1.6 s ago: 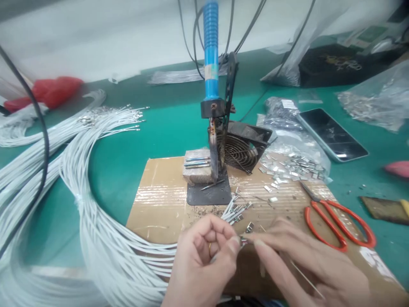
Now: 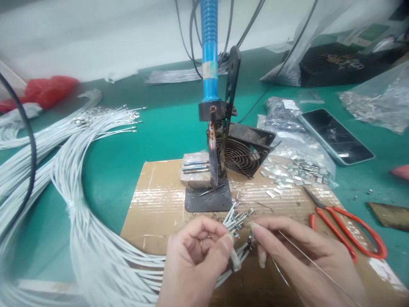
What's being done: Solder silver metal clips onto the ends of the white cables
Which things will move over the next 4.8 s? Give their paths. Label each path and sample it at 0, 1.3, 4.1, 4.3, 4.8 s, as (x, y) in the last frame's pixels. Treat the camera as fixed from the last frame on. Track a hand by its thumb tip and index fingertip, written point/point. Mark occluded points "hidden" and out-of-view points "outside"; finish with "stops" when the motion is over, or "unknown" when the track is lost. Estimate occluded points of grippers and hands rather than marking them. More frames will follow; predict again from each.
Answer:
white cable with connector end: (216, 249) (213, 251) (194, 205) stops
silver metal clip: (250, 226) (239, 232) hidden (219, 190) (218, 189)
thin solder wire: (307, 257) (298, 260) hidden (256, 215) (256, 215)
left hand: (243, 233)/(230, 243) (245, 241)/(234, 252) (216, 192)/(210, 199) (216, 192)/(211, 199) (213, 189)/(208, 197)
right hand: (250, 228)/(247, 230) (256, 220)/(249, 218) unknown

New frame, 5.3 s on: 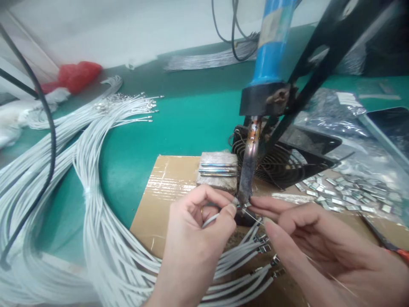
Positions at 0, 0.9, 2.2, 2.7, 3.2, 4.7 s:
right hand: (262, 222)/(274, 242) (262, 221)/(271, 238) (260, 223)/(271, 237) (256, 222)/(265, 234) (259, 225)/(269, 236) (257, 232)/(263, 233)

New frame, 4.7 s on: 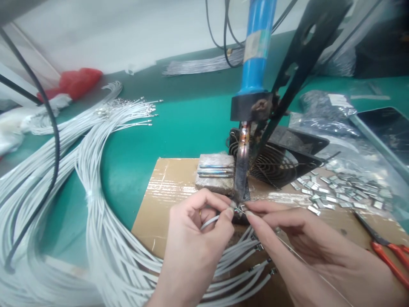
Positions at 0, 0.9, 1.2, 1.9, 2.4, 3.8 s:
white cable with connector end: (210, 222) (212, 223) (210, 222) (211, 226) (235, 290) outside
silver metal clip: (242, 208) (242, 209) (241, 206) (242, 211) (263, 263) (280, 301)
thin solder wire: (294, 252) (295, 254) (292, 249) (297, 254) outside outside
left hand: (234, 210)/(235, 219) (233, 207)/(230, 219) (234, 208)/(228, 217) (242, 212)/(231, 221) (279, 283)/(251, 282) outside
right hand: (252, 229)/(259, 231) (250, 225)/(257, 234) (249, 224)/(256, 232) (254, 221)/(261, 232) (268, 250)/(272, 287) (279, 278)/outside

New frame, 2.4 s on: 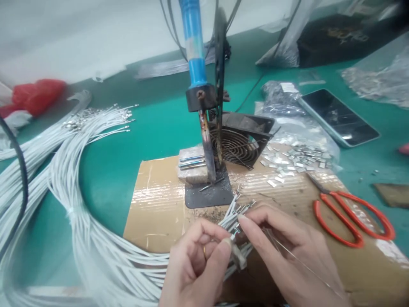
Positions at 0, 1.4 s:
white cable with connector end: (216, 253) (230, 285)
silver metal clip: (236, 227) (250, 250)
thin solder wire: (293, 255) (315, 282)
left hand: (242, 233)/(230, 245) (264, 277)/(241, 272)
right hand: (240, 216)/(248, 244) (247, 233)/(263, 272)

